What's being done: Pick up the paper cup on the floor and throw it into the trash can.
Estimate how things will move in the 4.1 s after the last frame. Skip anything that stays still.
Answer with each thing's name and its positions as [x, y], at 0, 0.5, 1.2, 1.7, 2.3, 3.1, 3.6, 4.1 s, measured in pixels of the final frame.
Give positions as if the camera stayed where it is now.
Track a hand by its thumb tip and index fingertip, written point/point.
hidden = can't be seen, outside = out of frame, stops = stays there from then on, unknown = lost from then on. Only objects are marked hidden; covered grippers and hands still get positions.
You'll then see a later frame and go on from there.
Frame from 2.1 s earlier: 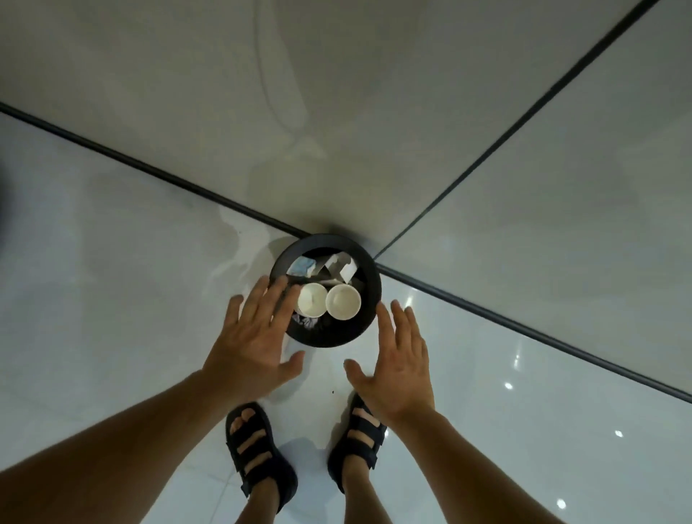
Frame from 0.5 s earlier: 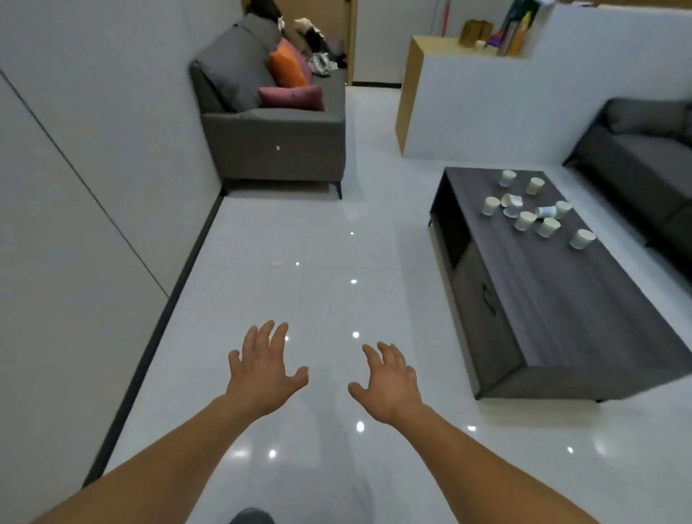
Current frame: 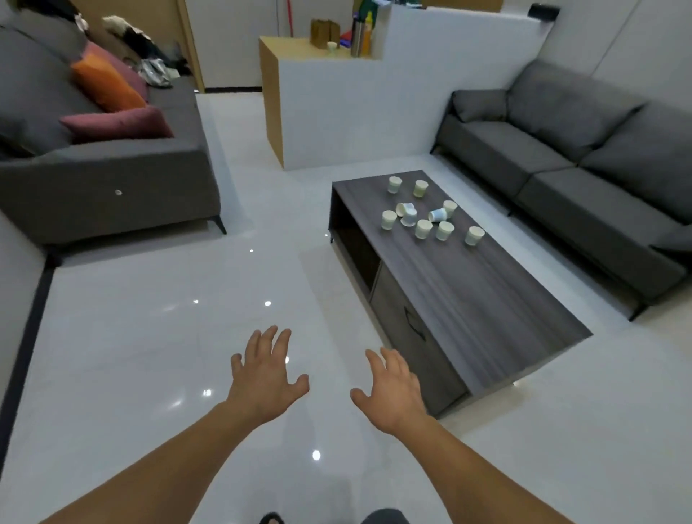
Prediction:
white and blue paper cup: [423, 229] [423, 229] [423, 229] [423, 229] [421, 228] [422, 207] [392, 178] [297, 162]
white and blue paper cup: [444, 230] [444, 230] [444, 230] [444, 230] [444, 230] [441, 230] [411, 193] [332, 169]
left hand: [306, 370]/[282, 325] [357, 245]/[344, 217] [380, 180]/[379, 160] [403, 176]/[405, 162] [411, 211]/[413, 203] [420, 208]/[422, 201] [394, 183]/[393, 171] [305, 170]/[287, 150]
right hand: [353, 384]/[371, 344] [384, 269]/[399, 250] [402, 198]/[417, 190] [419, 191]/[432, 187] [417, 226]/[424, 222] [436, 231]/[444, 225] [409, 195]/[415, 186] [332, 175]/[326, 160]

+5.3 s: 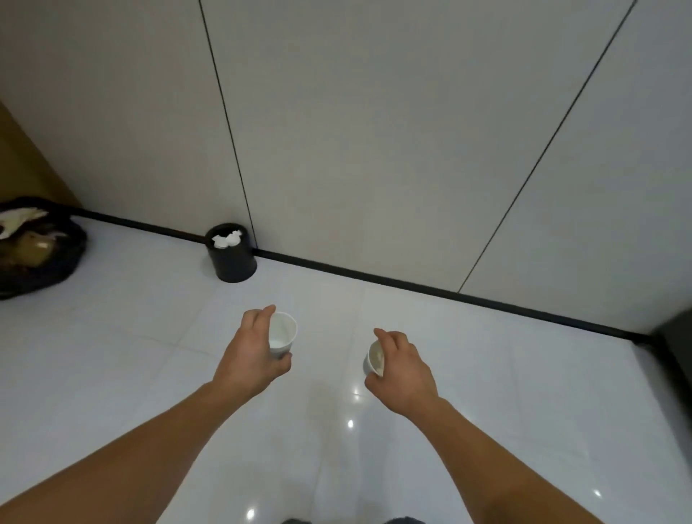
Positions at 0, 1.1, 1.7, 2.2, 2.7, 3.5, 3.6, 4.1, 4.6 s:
white and blue paper cup: [281, 334] [182, 201] [181, 177] [214, 217] [225, 240] [224, 248] [224, 248] [224, 248] hidden
white and blue paper cup: [375, 359] [220, 199] [211, 180] [226, 212] [233, 235] [231, 241] [231, 241] [231, 241] hidden
left hand: [292, 355]/[271, 308] [191, 201]/[170, 185] [184, 177]/[175, 162] [217, 217]/[210, 206] [224, 240]/[219, 229] [226, 245]/[221, 234] [225, 245]/[222, 233] [216, 212]/[212, 205] [209, 168]/[213, 162]
right hand: [368, 372]/[377, 327] [217, 208]/[218, 187] [206, 185]/[212, 172] [221, 215]/[230, 207] [228, 239]/[236, 230] [228, 247]/[234, 233] [228, 247]/[234, 232] [225, 222]/[237, 210] [219, 176]/[242, 170]

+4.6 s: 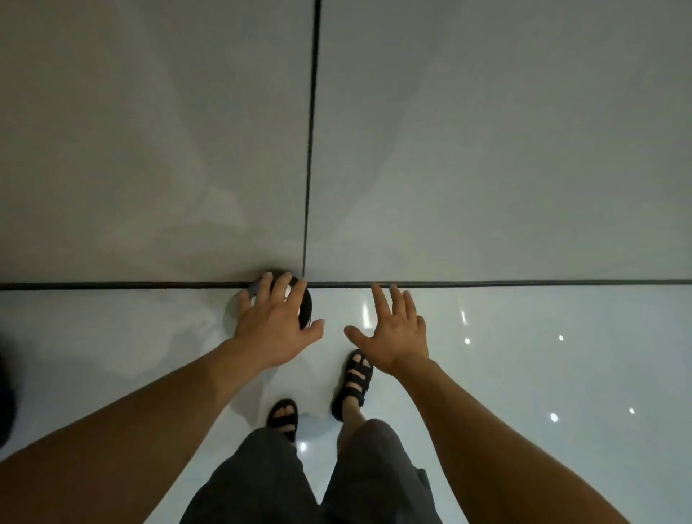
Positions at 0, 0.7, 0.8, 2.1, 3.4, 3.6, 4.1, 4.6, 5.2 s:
left hand: [323, 317]/[302, 275] outside outside outside outside outside outside outside outside
right hand: [346, 324]/[377, 280] outside outside outside outside outside outside outside outside

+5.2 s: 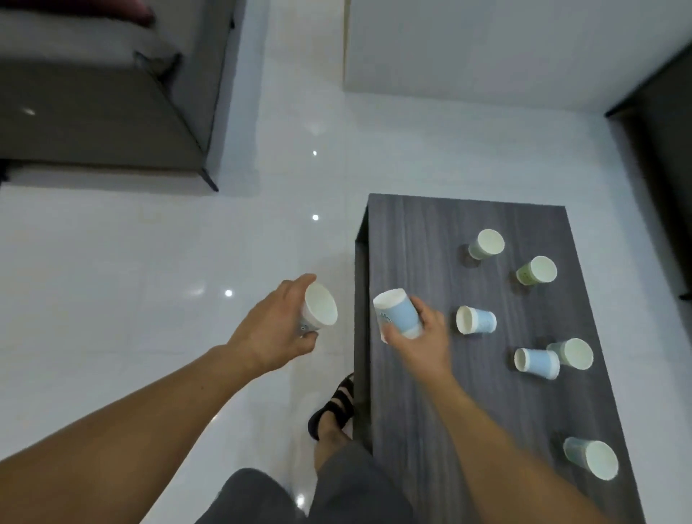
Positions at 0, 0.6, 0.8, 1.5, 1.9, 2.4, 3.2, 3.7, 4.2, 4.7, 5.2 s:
white and blue paper cup: [317, 308] outside outside hidden hidden hidden hidden hidden outside outside outside
white and blue paper cup: [398, 314] outside outside hidden hidden hidden hidden outside outside outside outside
left hand: [318, 333]/[312, 273] outside outside unknown
right hand: [383, 326]/[407, 298] outside outside unknown

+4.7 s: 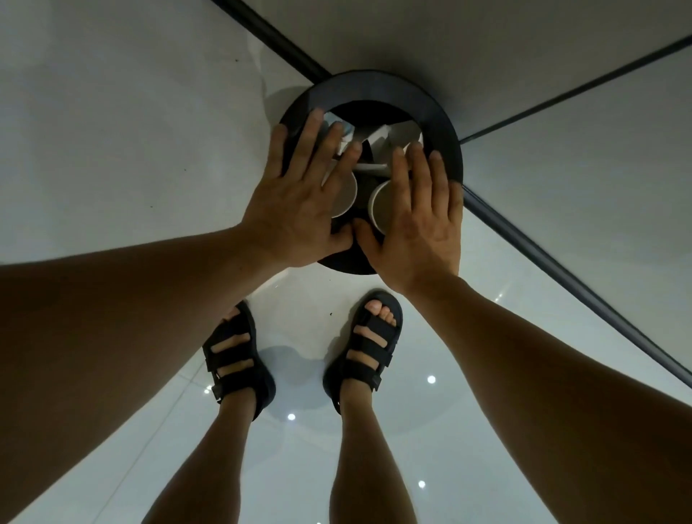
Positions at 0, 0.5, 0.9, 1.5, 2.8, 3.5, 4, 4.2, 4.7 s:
left hand: [363, 223]/[353, 141] [347, 226]/[337, 125] unknown
right hand: [355, 215]/[401, 150] [370, 230]/[432, 152] outside unknown

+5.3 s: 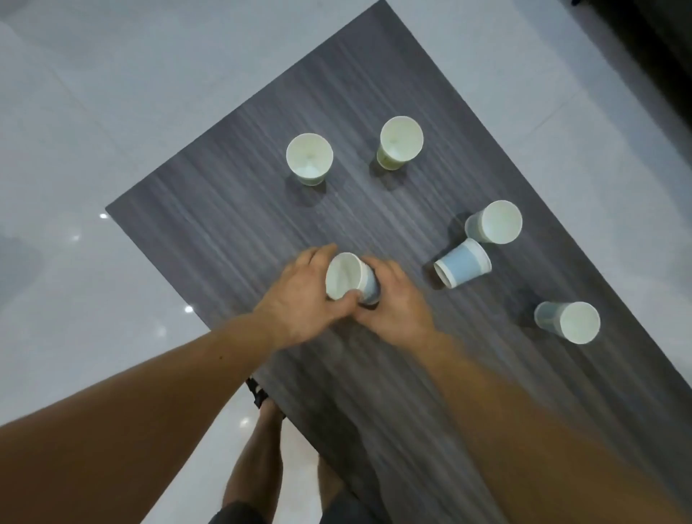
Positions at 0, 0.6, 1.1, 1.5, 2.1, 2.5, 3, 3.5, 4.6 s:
white and blue paper cup: [351, 279] [362, 275] [290, 308] outside hidden hidden hidden hidden outside
white and blue paper cup: [463, 264] [459, 263] [389, 303] [188, 483] outside outside hidden hidden outside
left hand: [360, 294]/[335, 242] [382, 293]/[361, 243] [315, 337]/[282, 270] outside unknown
right hand: [344, 305]/[362, 257] [464, 240]/[497, 268] [370, 322]/[400, 271] outside/[167, 444] unknown

